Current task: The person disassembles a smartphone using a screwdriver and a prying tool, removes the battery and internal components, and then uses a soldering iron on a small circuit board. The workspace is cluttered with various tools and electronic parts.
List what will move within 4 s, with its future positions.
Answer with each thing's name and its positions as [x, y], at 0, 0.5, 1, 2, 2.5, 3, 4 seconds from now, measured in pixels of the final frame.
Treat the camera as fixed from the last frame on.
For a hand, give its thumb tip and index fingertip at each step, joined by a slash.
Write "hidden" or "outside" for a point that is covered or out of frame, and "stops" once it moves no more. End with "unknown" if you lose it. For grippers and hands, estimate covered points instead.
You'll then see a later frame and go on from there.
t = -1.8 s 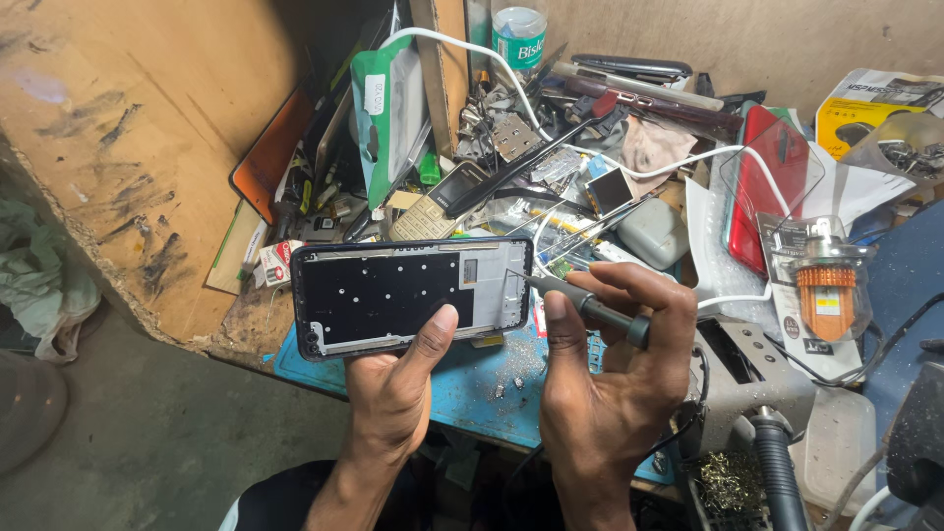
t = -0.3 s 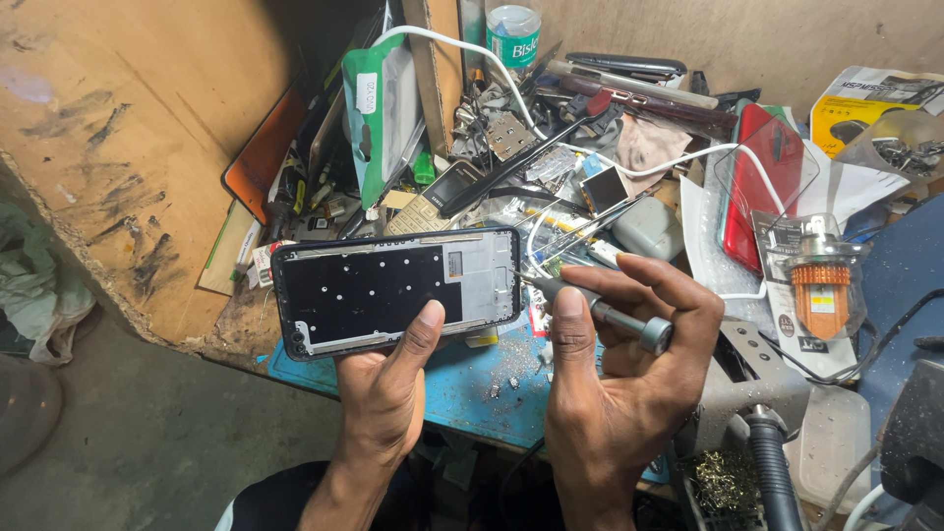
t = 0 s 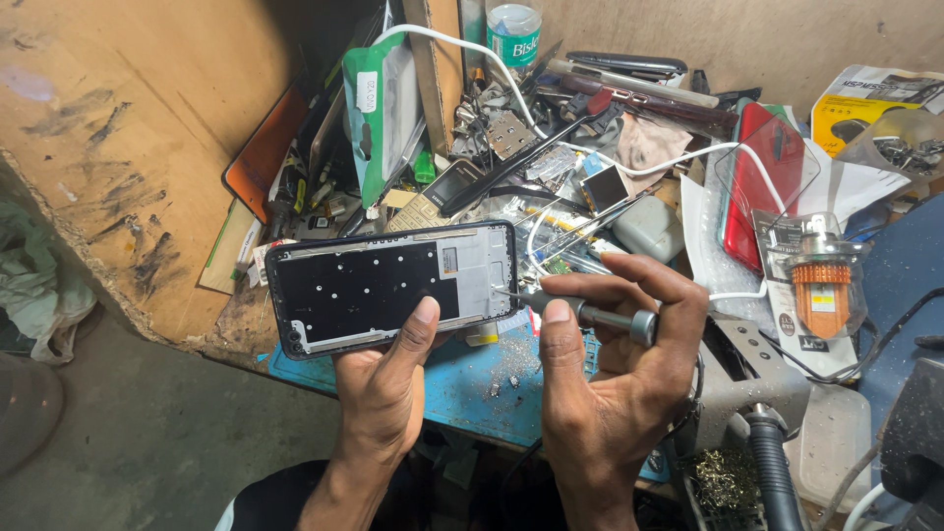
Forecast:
right hand: [555, 306]/[617, 256] [553, 301]/[611, 256] [542, 306]/[605, 252] [524, 302]/[588, 260] [528, 294]/[601, 251] [521, 298]/[593, 239] [518, 299]/[548, 285]

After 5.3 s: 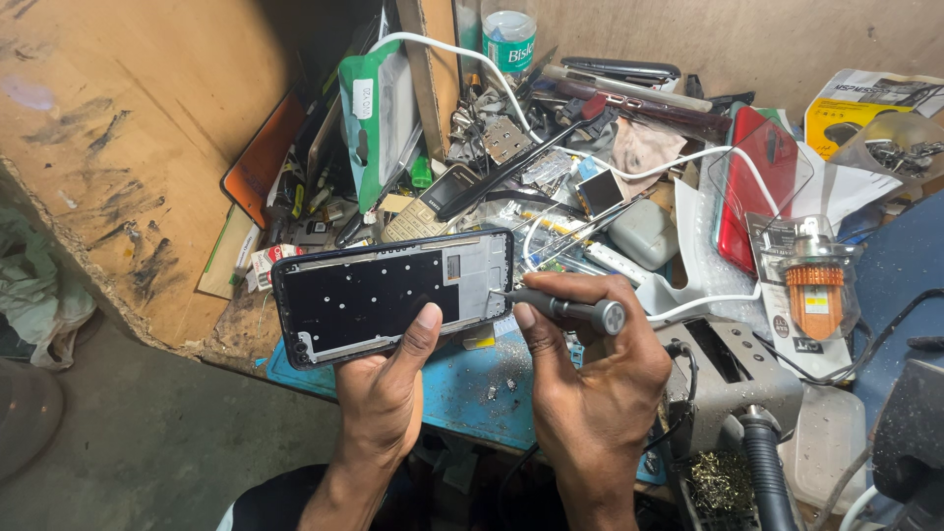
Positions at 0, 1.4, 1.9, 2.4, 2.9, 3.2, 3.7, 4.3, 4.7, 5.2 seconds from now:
black smartphone frame: [394, 296] [401, 298] [402, 296] [408, 296] [411, 297] [406, 299] [395, 288] [377, 281] stops
gray precision screwdriver: [562, 308] [562, 300] [553, 304] [560, 302] [563, 301] [568, 306] [603, 310] [568, 308] [562, 308] [560, 302]
left hand: [430, 321]/[423, 298] [434, 318]/[419, 285] [435, 316]/[415, 281] [441, 316]/[428, 287] [441, 319]/[429, 293] [440, 320]/[424, 289] [418, 307]/[411, 280] [376, 295]/[405, 266] stops
right hand: [514, 306]/[536, 284] [517, 295]/[537, 285] [505, 302]/[529, 290] [514, 299]/[532, 284] [520, 298]/[536, 288] [520, 293]/[539, 292] [559, 283]/[588, 275] [527, 309]/[542, 284] [524, 312]/[536, 287] [517, 306]/[534, 275]

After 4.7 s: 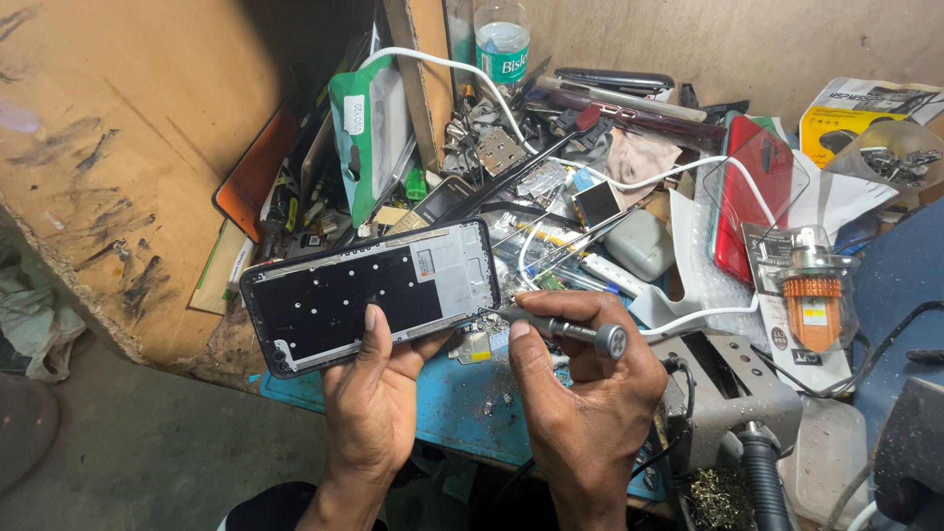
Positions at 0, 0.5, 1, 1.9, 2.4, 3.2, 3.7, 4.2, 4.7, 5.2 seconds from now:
right hand: [519, 331]/[531, 305] [511, 325]/[528, 294] [507, 314]/[560, 273] [519, 314]/[579, 282] [498, 319]/[540, 316] [505, 324]/[538, 318] [508, 324]/[536, 314] [503, 322]/[524, 309] [497, 322]/[512, 305] [503, 324]/[523, 312]

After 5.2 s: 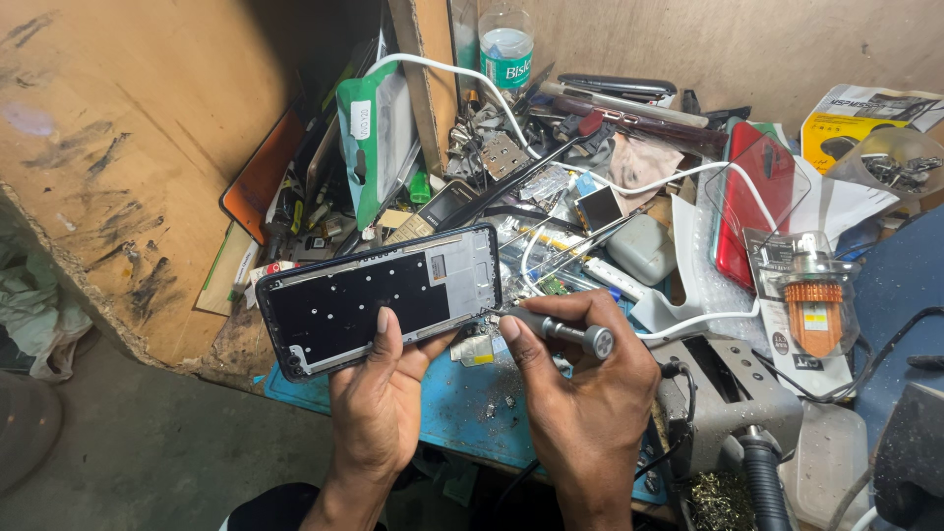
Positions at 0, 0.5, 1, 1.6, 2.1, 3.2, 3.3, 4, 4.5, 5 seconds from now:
black smartphone frame: [379, 302] [386, 301] [387, 302] [389, 303] [391, 304] [393, 305] [393, 305] [394, 306] [401, 304] [403, 305]
gray precision screwdriver: [552, 327] [593, 330] [567, 328] [555, 327] [558, 323] [559, 328] [553, 327] [554, 327] [536, 335] [459, 374]
left hand: [384, 315]/[408, 286] [385, 317]/[403, 285] [386, 317]/[412, 291] [388, 319]/[407, 292] [392, 321]/[412, 294] [394, 319]/[411, 291] [394, 319]/[411, 290] [393, 322]/[411, 291] [429, 331]/[421, 297] [428, 351]/[427, 323]
right hand: [507, 326]/[526, 313] [542, 315]/[563, 301] [529, 317]/[549, 297] [518, 322]/[532, 298] [517, 320]/[541, 286] [516, 319]/[536, 298] [513, 319]/[529, 293] [512, 314]/[532, 294] [499, 327]/[523, 300] [437, 402]/[422, 359]

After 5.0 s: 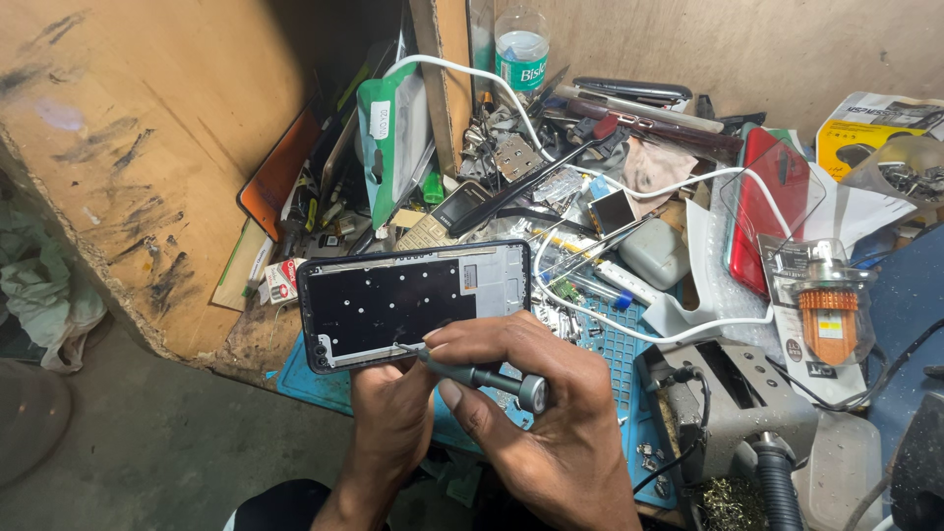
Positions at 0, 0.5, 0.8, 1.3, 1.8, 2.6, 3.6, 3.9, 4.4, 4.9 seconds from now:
black smartphone frame: [416, 304] [416, 305] [416, 305] [415, 304] [415, 303] [415, 305] [430, 313] stops
gray precision screwdriver: [475, 375] [475, 376] [468, 377] [463, 382] [464, 386] [467, 379] [464, 371] [458, 377] [455, 378] [460, 369]
left hand: [440, 350]/[439, 323] [440, 350]/[440, 324] [442, 352]/[435, 322] [442, 351]/[431, 323] [446, 350]/[429, 317] [443, 353]/[435, 324] [454, 362]/[449, 333] [455, 367]/[449, 341] [455, 358]/[452, 343] [463, 361]/[456, 354]
right hand: [453, 401]/[439, 358] [455, 403]/[439, 360] [445, 401]/[439, 357] [429, 394]/[442, 357] [425, 388]/[432, 365] [425, 388]/[440, 356] [421, 378]/[431, 344] [415, 381]/[423, 346] [418, 371]/[432, 342] [418, 359]/[455, 333]

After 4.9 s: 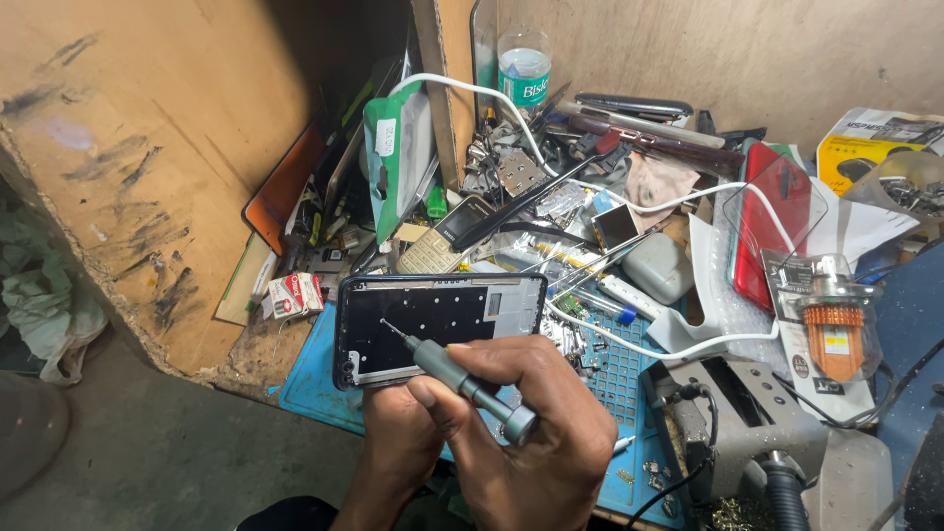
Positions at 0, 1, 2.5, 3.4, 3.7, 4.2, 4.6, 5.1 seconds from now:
black smartphone frame: [440, 327] [444, 326] [447, 332] [443, 327] [441, 326] [439, 333] [431, 340] [420, 319]
gray precision screwdriver: [468, 386] [470, 388] [467, 385] [496, 357] [524, 351] [573, 368] [608, 372] [543, 439]
left hand: [468, 375]/[460, 367] [470, 368]/[464, 367] [473, 375]/[465, 353] [472, 364]/[466, 350] [470, 363]/[467, 329] [461, 378]/[461, 340] [442, 387]/[439, 336] [275, 346]/[341, 291]
right hand: [425, 376]/[462, 350] [423, 377]/[456, 347] [431, 381]/[492, 337] [487, 349]/[509, 332] [509, 355]/[576, 305] [577, 361]/[640, 308] [563, 318]/[583, 290] [528, 328]/[530, 323]

